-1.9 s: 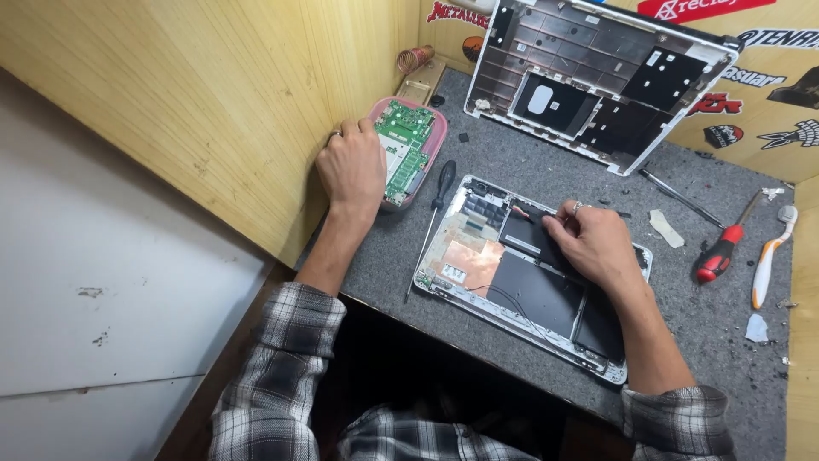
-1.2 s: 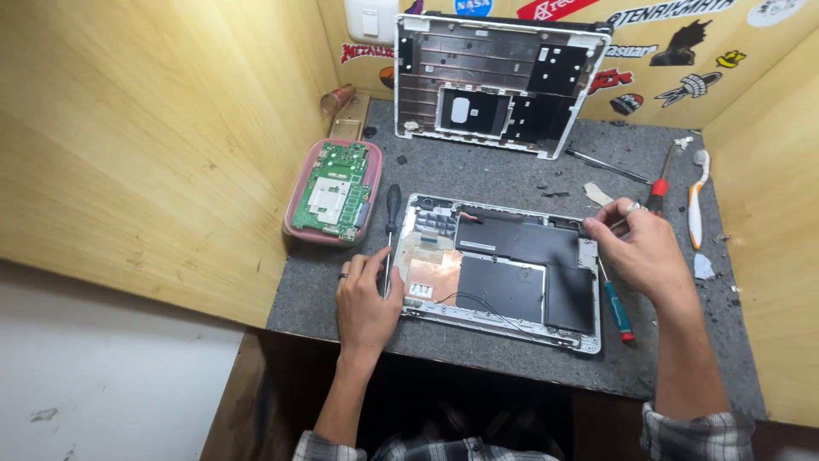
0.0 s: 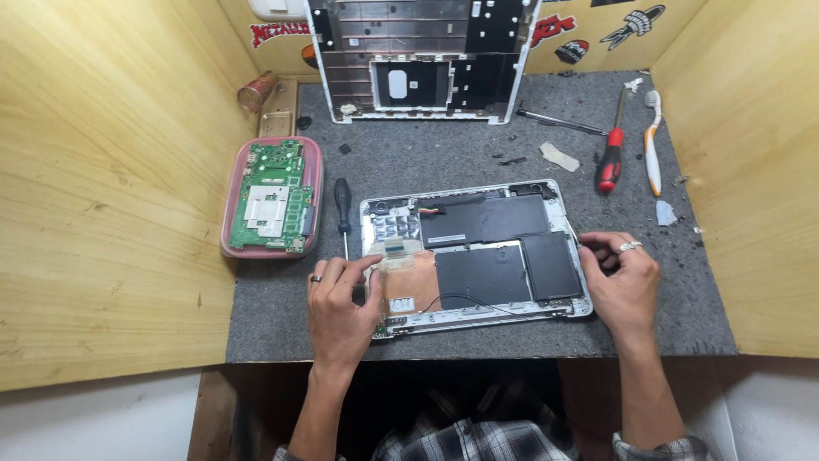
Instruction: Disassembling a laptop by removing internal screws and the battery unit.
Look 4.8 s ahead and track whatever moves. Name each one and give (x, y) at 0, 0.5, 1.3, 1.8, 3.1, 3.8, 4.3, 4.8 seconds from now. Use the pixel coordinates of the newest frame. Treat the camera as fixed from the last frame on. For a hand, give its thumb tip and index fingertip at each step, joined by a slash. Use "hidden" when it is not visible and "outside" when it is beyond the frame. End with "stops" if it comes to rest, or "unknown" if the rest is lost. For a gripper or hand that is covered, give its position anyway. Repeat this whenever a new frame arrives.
black-handled screwdriver: (344, 224) (344, 224) (344, 224) (344, 224) (344, 224) (344, 224) (344, 224) (443, 128)
red and black screwdriver: (614, 145) (614, 145) (614, 145) (654, 119) (482, 154) (634, 191) stops
small teal screwdriver: (578, 239) (593, 246) (611, 254) stops
left hand: (375, 273)/(380, 259) (472, 252)/(478, 195) (487, 236)/(473, 176) (427, 171)/(444, 159) (418, 187)/(432, 175) (346, 191)/(352, 184) (339, 193)/(331, 150) (438, 134)/(462, 46)
right hand: (580, 251)/(581, 237) (595, 251)/(598, 239) (649, 186)/(617, 145) (648, 138)/(674, 108) (489, 140)/(490, 130) (666, 229)/(634, 206) (596, 199)/(585, 183) (431, 178)/(439, 180)

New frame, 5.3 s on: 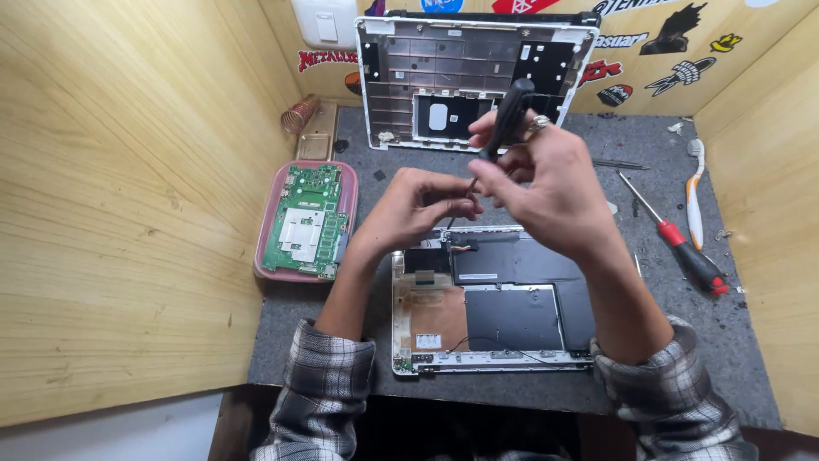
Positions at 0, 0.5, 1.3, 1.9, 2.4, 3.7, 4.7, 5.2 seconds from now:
black-handled screwdriver: (491, 147) (479, 167) (477, 170) (461, 174) (457, 188) (487, 164) (531, 143) (505, 153)
left hand: (473, 206)/(488, 191) (465, 209)/(490, 199) (470, 213)/(475, 222) (467, 215)/(463, 217) (463, 218)/(480, 201) (464, 220)/(465, 204) (447, 224)/(456, 215) (436, 231)/(455, 209)
right hand: (473, 166)/(470, 137) (478, 153)/(485, 134) (467, 171)/(477, 140) (502, 144)/(464, 168) (468, 155)/(480, 183) (481, 160)/(488, 149) (528, 133)/(543, 127) (503, 143)/(516, 136)

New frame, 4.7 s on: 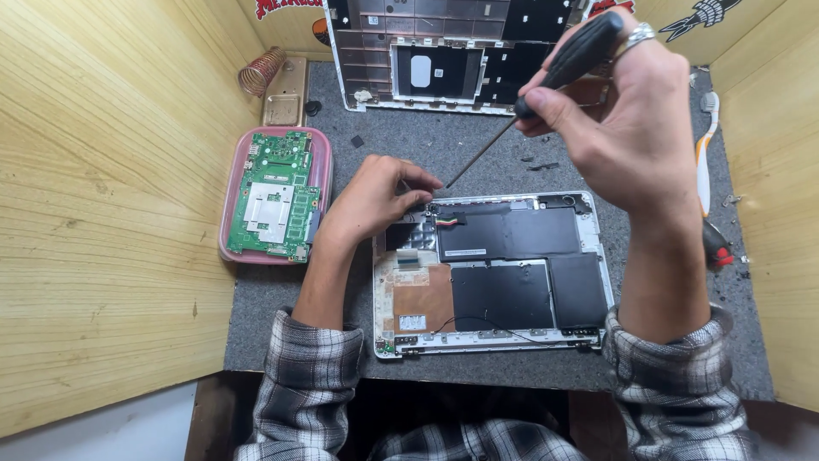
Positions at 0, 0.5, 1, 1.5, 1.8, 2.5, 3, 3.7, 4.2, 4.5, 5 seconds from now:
black-handled screwdriver: (527, 106) (497, 117) (501, 113) (607, 81) (697, 79) (696, 70) (695, 70) (700, 68) (702, 67) (704, 72) (649, 108)
left hand: (434, 199)/(443, 188) (422, 206)/(442, 181) (432, 211)/(445, 191) (423, 163)/(434, 141) (444, 173)/(445, 165) (434, 197)/(432, 207) (446, 193)/(438, 199) (468, 192)/(459, 195) (497, 203)/(487, 200) (503, 203)/(494, 199) (505, 183)/(493, 185)
right hand: (524, 93)/(542, 86) (494, 106)/(510, 97) (499, 99)/(515, 84) (607, 52)/(626, 57) (713, 48)/(747, 21) (717, 39)/(742, 23) (712, 40)/(744, 24) (718, 39)/(743, 25) (716, 39)/(736, 34) (713, 44)/(730, 44) (642, 93)/(664, 93)

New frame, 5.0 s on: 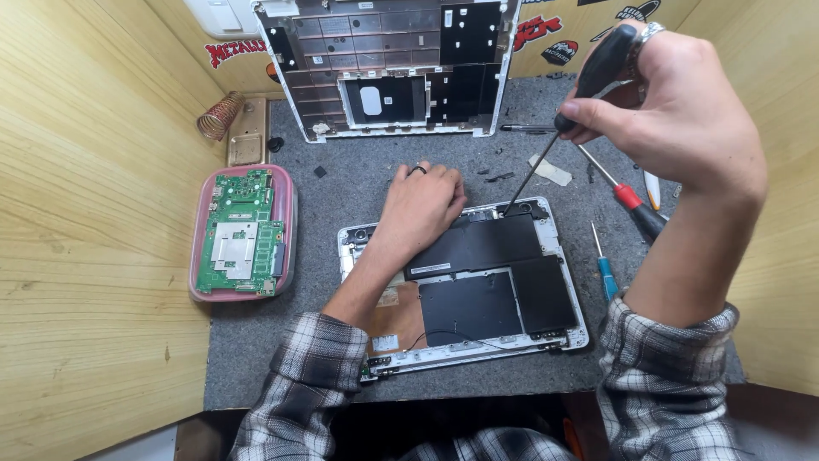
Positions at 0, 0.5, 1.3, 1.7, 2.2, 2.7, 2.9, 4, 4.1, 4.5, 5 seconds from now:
black-handled screwdriver: (568, 119) (536, 126) (531, 125) (528, 124) (529, 127) (530, 128) (527, 130) (516, 152) (520, 147) (521, 137) (556, 157)
left hand: (463, 198)/(453, 201) (489, 210)/(494, 200) (486, 207)/(491, 203) (493, 203)/(494, 200) (493, 204)/(492, 201) (494, 205)/(492, 200) (494, 204)/(492, 201) (518, 201)/(516, 194) (519, 199)/(517, 192) (520, 192)/(520, 189) (521, 198)/(523, 210)
right hand: (560, 107)/(579, 105) (535, 116)/(548, 113) (531, 114)/(548, 106) (528, 111)/(547, 104) (527, 116)/(546, 108) (524, 118)/(545, 112) (520, 121)/(543, 112) (565, 139)/(528, 150) (581, 133)/(578, 135) (559, 115)/(585, 112) (602, 146)/(616, 140)

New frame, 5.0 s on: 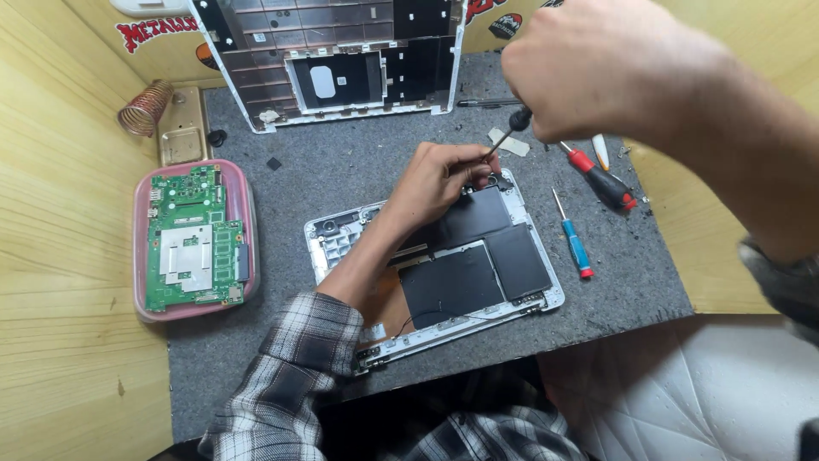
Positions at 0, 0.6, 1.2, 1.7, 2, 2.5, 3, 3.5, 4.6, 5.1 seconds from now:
black-handled screwdriver: (520, 120) (499, 138) (497, 114) (491, 106) (481, 106) (498, 104) (537, 84) (530, 96) (533, 87) (559, 76)
left hand: (490, 165)/(493, 177) (490, 169)/(499, 172) (489, 178)/(480, 173) (478, 169)/(486, 157) (479, 170)/(491, 148) (488, 183)/(461, 172) (457, 193)/(470, 164) (452, 182)/(469, 171) (461, 191)/(467, 174) (455, 170)/(455, 172)
right hand: (563, 105)/(574, 98) (504, 37)/(532, 95) (488, 79)/(509, 76) (511, 95)/(480, 20) (480, 97)/(485, 56) (470, 82)/(496, 46) (531, 49)/(548, 25) (514, 60)/(535, 41) (525, 51)/(543, 31) (559, 30)/(592, 3)

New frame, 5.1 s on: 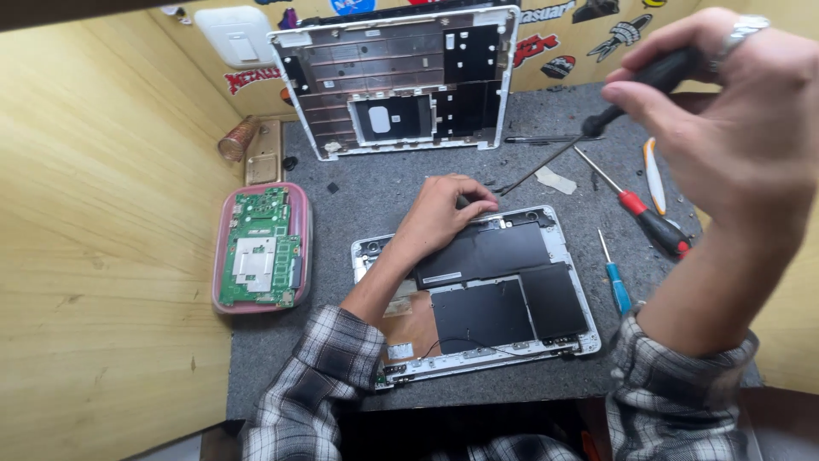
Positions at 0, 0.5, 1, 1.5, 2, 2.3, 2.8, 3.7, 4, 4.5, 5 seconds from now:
black-handled screwdriver: (595, 125) (606, 130) (619, 132) (624, 134) (633, 133) (639, 132) (644, 135) (645, 339) stops
left hand: (497, 204)/(498, 206) (398, 192)/(395, 178) (456, 259)/(457, 230) (425, 228)/(441, 241) (446, 290)/(468, 225) (449, 292)/(467, 232) (449, 288)/(472, 233) (556, 349)/(586, 339) (558, 349)/(578, 344) stops
right hand: (597, 84)/(628, 61) (599, 89)/(629, 75) (624, 81)/(648, 66) (638, 80)/(662, 67) (647, 74)/(673, 69) (656, 72)/(679, 68) (662, 70)/(679, 80) (647, 310)/(676, 308) (644, 302)/(674, 304) (629, 306)/(663, 303) (631, 310)/(662, 305)

